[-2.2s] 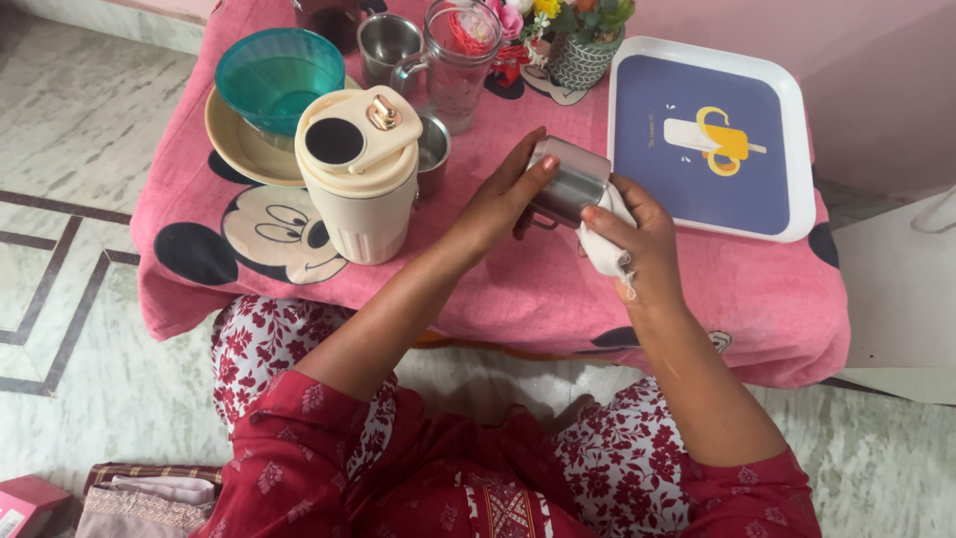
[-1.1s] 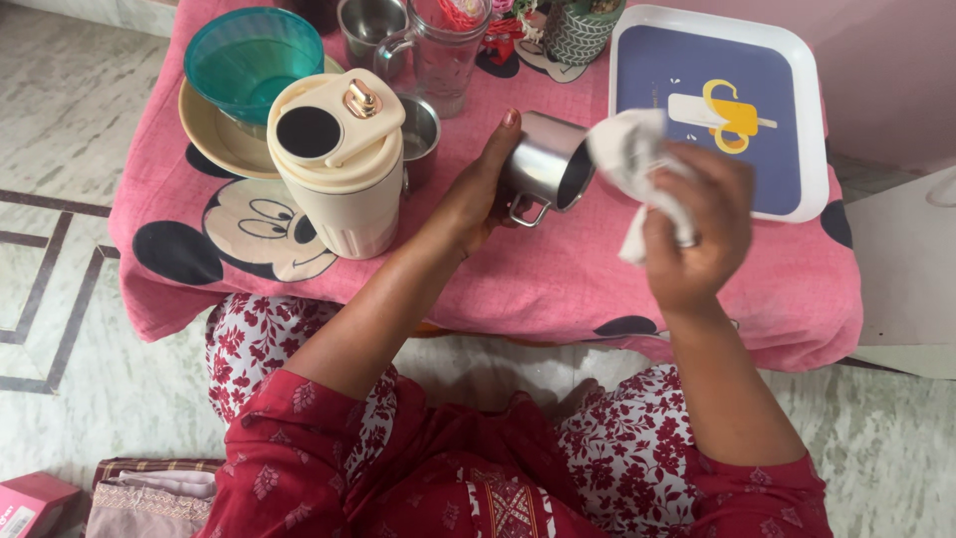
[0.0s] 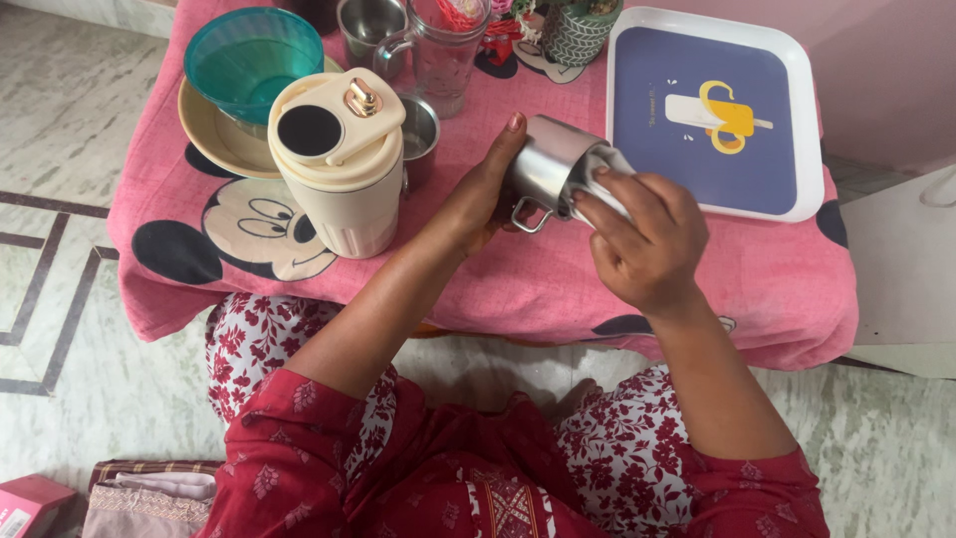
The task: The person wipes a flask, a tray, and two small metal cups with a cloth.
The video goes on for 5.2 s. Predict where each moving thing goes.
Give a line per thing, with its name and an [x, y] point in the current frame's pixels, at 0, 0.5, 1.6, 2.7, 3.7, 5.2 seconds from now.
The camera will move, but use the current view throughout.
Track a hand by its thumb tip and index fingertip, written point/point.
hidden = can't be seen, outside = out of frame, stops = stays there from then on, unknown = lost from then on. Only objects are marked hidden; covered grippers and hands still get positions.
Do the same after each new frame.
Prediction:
small steel cup with handle: [554, 164] [550, 162] [540, 138] [570, 193] [574, 147] [816, 163]
white wiping cloth: [605, 182] [601, 193] [556, 205] [611, 175] [597, 221] [814, 222]
left hand: [513, 118]/[541, 172] [507, 114]/[533, 171] [482, 106]/[548, 156] [577, 209]/[573, 135] [566, 186]/[541, 110] [800, 187]/[806, 163]
right hand: [613, 222]/[586, 201] [622, 222]/[596, 201] [590, 233]/[567, 216] [651, 213]/[628, 182] [602, 196]/[595, 179] [824, 196]/[840, 189]

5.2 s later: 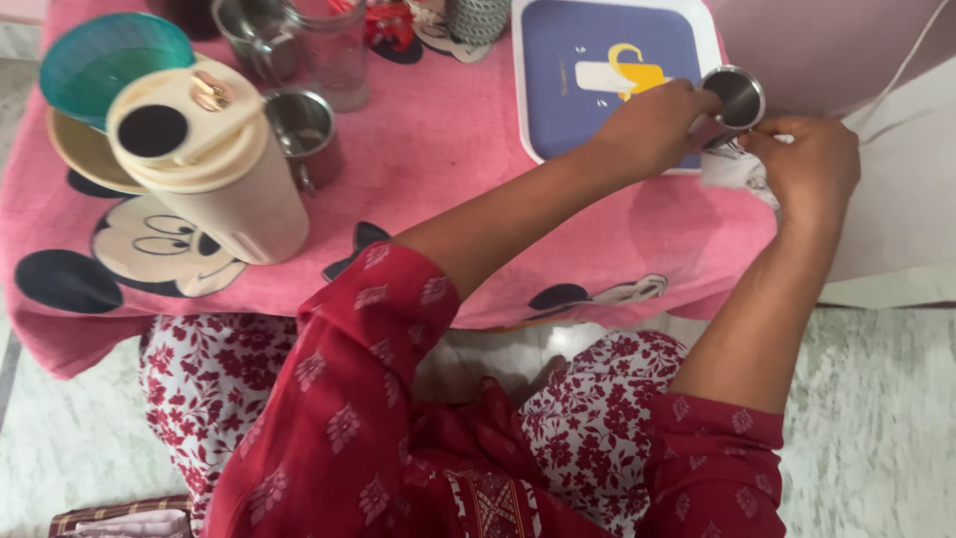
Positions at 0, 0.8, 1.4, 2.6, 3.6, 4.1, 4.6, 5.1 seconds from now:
small steel cup with handle: [723, 108] [712, 124] stops
small steel cup with handle: [305, 138] [305, 138] [293, 123] [453, 126] [464, 136] [450, 132] [471, 142] [437, 94]
white wiping cloth: [738, 167] [602, 128] hidden [498, 102] [524, 107] [502, 118] [523, 119] [531, 130]
left hand: [715, 134]/[719, 109] [500, 132]/[514, 108] [368, 150]/[349, 128] [471, 153]/[468, 114] [481, 171]/[483, 122] [470, 172]/[483, 114] [474, 179]/[490, 123] [421, 103]/[439, 69]
right hand: [743, 140]/[757, 131] [608, 102]/[613, 87] [379, 130]/[316, 98] [498, 146]/[503, 109] [528, 133]/[537, 92] [500, 186]/[502, 103] [531, 145]/[530, 101] [546, 155]/[539, 123]

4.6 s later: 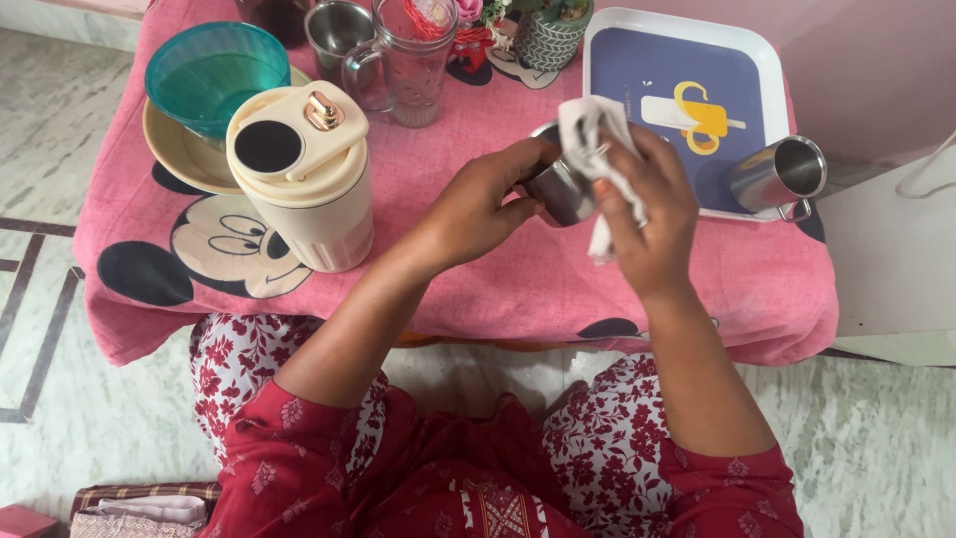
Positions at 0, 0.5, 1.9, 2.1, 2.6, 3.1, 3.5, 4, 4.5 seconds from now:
small steel cup with handle: [560, 178] [533, 129] [540, 118] [535, 123] [562, 215] [533, 232] [557, 169] [563, 147] [565, 149]
white wiping cloth: [597, 155] [606, 167] [566, 189] [563, 198] [609, 155] [613, 230] [620, 214] [602, 229] [598, 235]
left hand: [538, 207]/[562, 156] [498, 131]/[518, 99] [503, 127]/[516, 108] [510, 130]/[517, 106] [553, 201]/[565, 192] [550, 176]/[539, 144] [551, 166]/[530, 105] [553, 164]/[527, 87] [555, 163]/[532, 104]
right hand: [603, 181]/[607, 139] [616, 193]/[616, 162] [574, 228]/[562, 201] [581, 235]/[576, 205] [629, 157]/[628, 142] [589, 225]/[578, 184] [612, 178]/[604, 156] [570, 206]/[588, 166] [564, 210]/[580, 179]

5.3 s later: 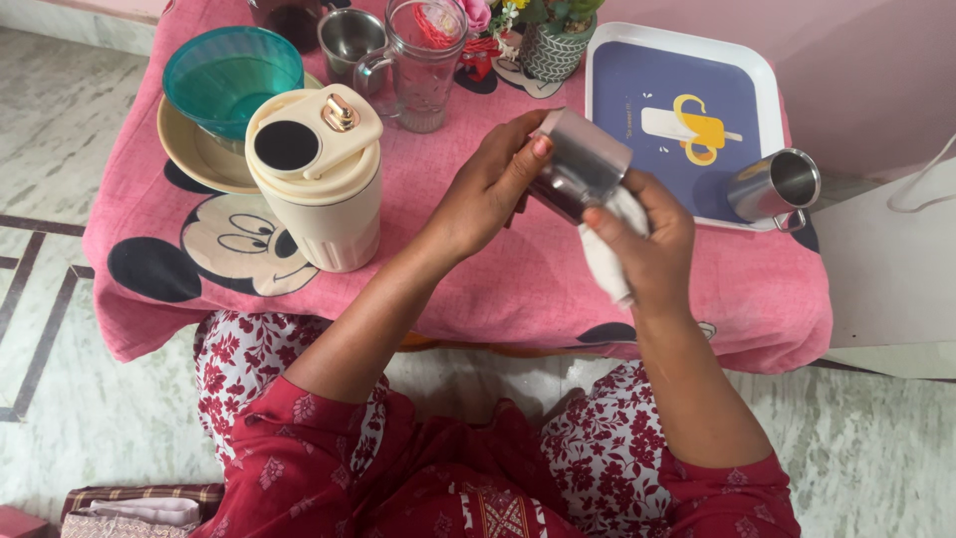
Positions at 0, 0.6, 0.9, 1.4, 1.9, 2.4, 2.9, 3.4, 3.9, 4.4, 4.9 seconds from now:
small steel cup with handle: [577, 166] [562, 159] [556, 152] [562, 159] [569, 148] [560, 144] [564, 150] [570, 160] [565, 140] [576, 165] [570, 154]
white wiping cloth: [611, 244] [619, 237] [669, 201] [663, 177] [617, 226] [635, 171] [650, 176] [655, 180] [622, 220] [604, 250] [618, 242]
left hand: [544, 145]/[548, 122] [538, 138]/[540, 130] [533, 134]/[533, 125] [540, 137]/[538, 133] [547, 144]/[529, 109] [523, 125]/[538, 112] [526, 129]/[540, 116] [538, 139]/[551, 129] [533, 134]/[526, 99] [558, 161]/[542, 118] [543, 143]/[539, 114]
right hand: [589, 216]/[602, 178] [606, 223]/[600, 200] [693, 227]/[694, 206] [686, 192]/[683, 167] [617, 192]/[618, 161] [628, 191]/[607, 171] [660, 186]/[673, 138] [662, 189]/[678, 145] [629, 190]/[628, 162] [594, 218]/[592, 198] [603, 217]/[599, 190]

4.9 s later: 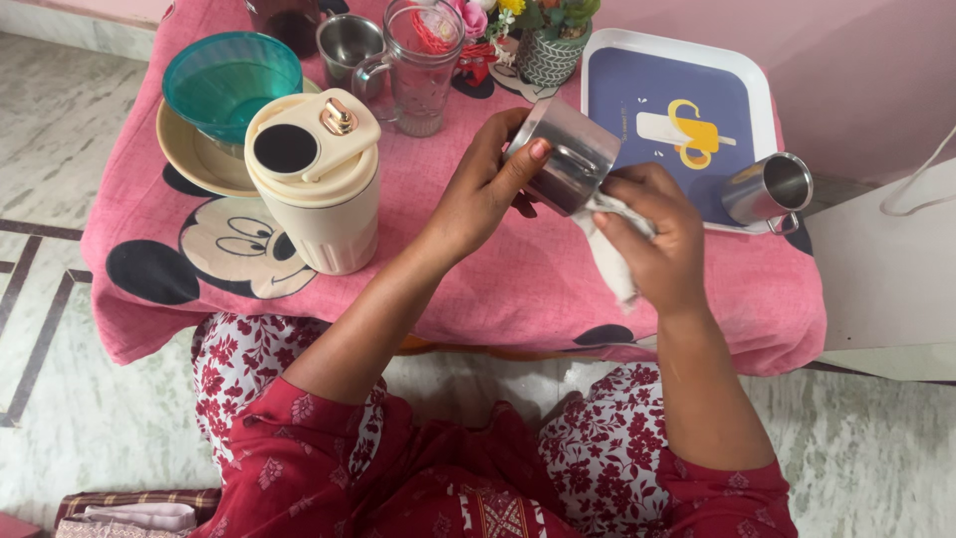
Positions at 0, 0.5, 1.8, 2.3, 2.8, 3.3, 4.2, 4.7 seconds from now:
small steel cup with handle: [566, 155] [567, 152] [566, 156] [571, 155] [559, 126] [558, 127] [553, 148] [630, 191]
white wiping cloth: [614, 242] [633, 185] [618, 241] [618, 241] [598, 181] [600, 179] [613, 261] [656, 263]
left hand: [540, 144]/[536, 117] [531, 138]/[541, 117] [533, 139]/[543, 121] [541, 148]/[544, 116] [539, 136]/[535, 118] [542, 141]/[530, 123] [502, 121]/[531, 132] [587, 174]/[594, 131]
right hand: [599, 218]/[595, 192] [622, 207]/[603, 186] [626, 207]/[621, 175] [613, 211]/[612, 192] [613, 227]/[597, 216] [617, 220]/[601, 207] [595, 250]/[607, 187] [658, 232]/[665, 211]

